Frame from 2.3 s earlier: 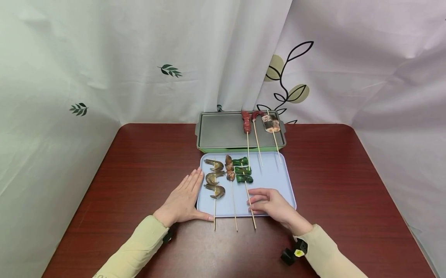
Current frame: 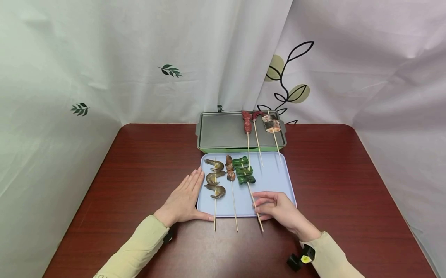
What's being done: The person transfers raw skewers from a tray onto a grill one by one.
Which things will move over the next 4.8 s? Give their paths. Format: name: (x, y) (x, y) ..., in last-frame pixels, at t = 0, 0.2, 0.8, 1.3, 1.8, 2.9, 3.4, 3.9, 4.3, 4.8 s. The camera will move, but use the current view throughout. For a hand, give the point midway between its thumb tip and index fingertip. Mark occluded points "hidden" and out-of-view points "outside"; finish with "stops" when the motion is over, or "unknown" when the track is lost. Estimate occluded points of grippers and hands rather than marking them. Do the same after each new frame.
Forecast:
green pepper skewer: (245, 174) (243, 174) (240, 172) (239, 164) (241, 143) (235, 121) (235, 125) stops
right hand: (251, 204) (251, 205) (249, 207) (249, 200) (248, 180) (236, 148) (234, 147) (235, 146) (235, 146) (240, 156)

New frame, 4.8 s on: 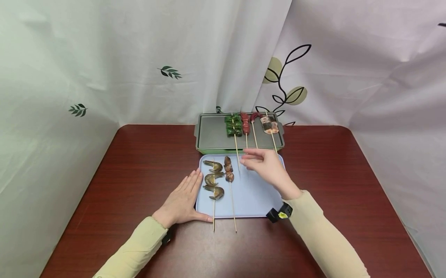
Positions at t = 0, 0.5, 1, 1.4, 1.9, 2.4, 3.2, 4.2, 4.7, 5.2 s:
brown meat skewer: (229, 173) (229, 173) (229, 173) (229, 172) (230, 172) (232, 171) (223, 168) (222, 136) (219, 119) (221, 124)
right hand: (239, 157) (238, 188) (231, 202) (230, 205) (230, 204) (233, 203) (229, 205) (226, 173) (221, 151) (221, 149)

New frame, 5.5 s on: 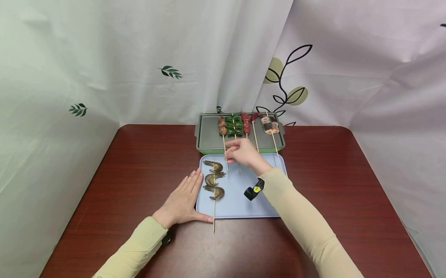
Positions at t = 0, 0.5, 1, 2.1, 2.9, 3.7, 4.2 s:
right hand: (222, 150) (222, 148) (222, 146) (228, 169) (225, 193) (216, 207) (216, 208)

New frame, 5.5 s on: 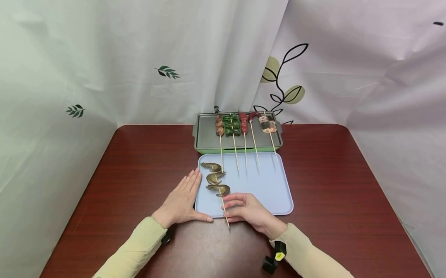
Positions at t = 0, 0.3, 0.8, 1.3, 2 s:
shrimp skewer: (216, 180) (213, 180) (207, 174) (207, 144) hidden
right hand: (220, 210) (218, 211) (215, 208) (211, 179) unknown

